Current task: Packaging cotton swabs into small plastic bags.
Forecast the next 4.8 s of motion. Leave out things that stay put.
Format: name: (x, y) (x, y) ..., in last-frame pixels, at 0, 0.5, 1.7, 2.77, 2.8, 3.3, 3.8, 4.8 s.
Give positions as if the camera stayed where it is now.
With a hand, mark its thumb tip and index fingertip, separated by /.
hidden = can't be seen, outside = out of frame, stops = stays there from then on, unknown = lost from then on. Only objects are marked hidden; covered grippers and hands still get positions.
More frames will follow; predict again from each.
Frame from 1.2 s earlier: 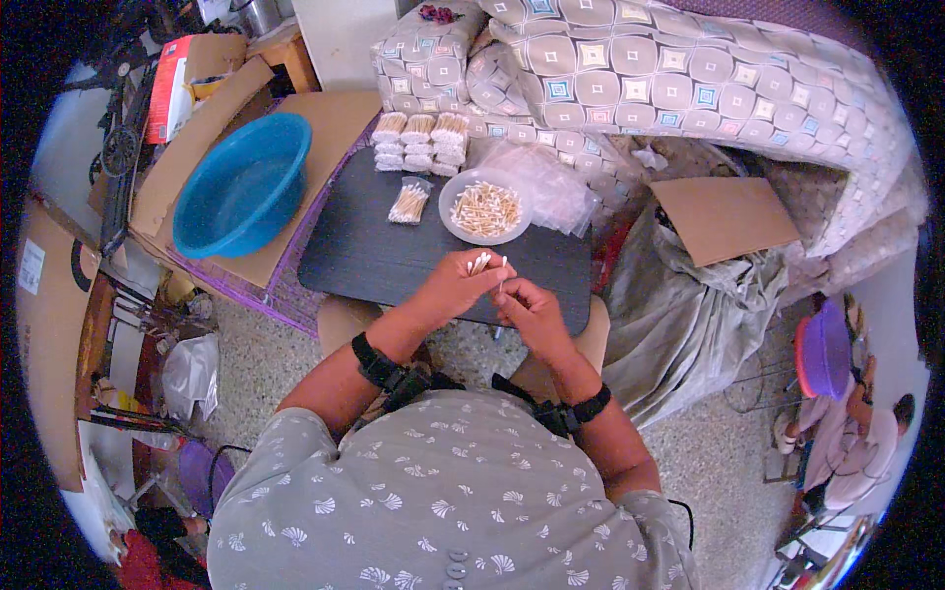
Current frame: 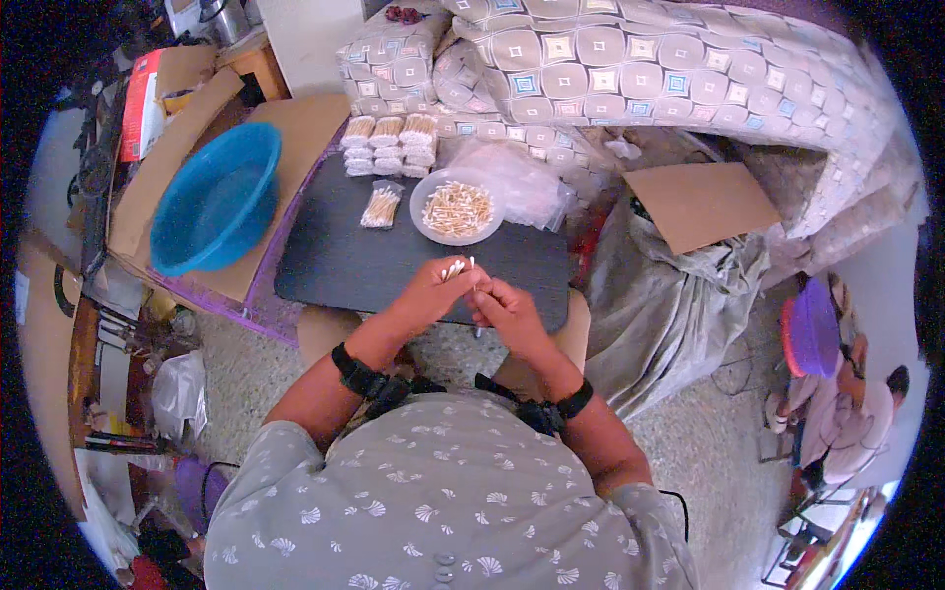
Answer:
small bunch of cotton swabs: (452, 270) (455, 269) (453, 260) (453, 257) (452, 257) (455, 262) (435, 252) (402, 251)
single cotton swab: (472, 274) (474, 274) (474, 281) (471, 279) (471, 278) (472, 285) (450, 279) hidden
left hand: (478, 273)/(483, 285) (479, 271)/(485, 286) (470, 260)/(477, 279) (470, 256)/(479, 275) (470, 256)/(479, 275) (472, 262)/(481, 282) (452, 249)/(459, 269) (404, 249)/(398, 249)

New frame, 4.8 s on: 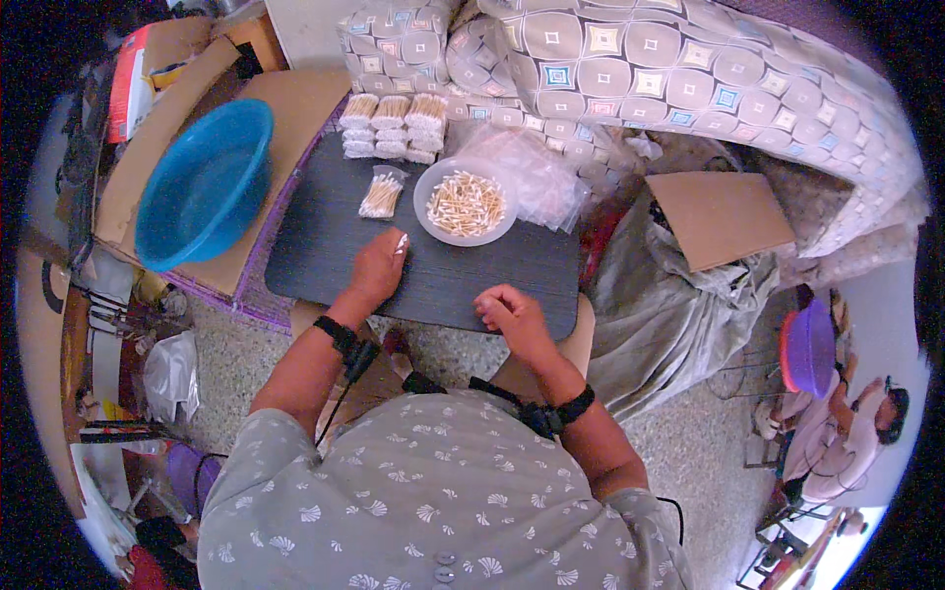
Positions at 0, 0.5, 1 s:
right hand: (485, 300)/(480, 302) (566, 231)/(572, 218) (536, 174)/(543, 160)

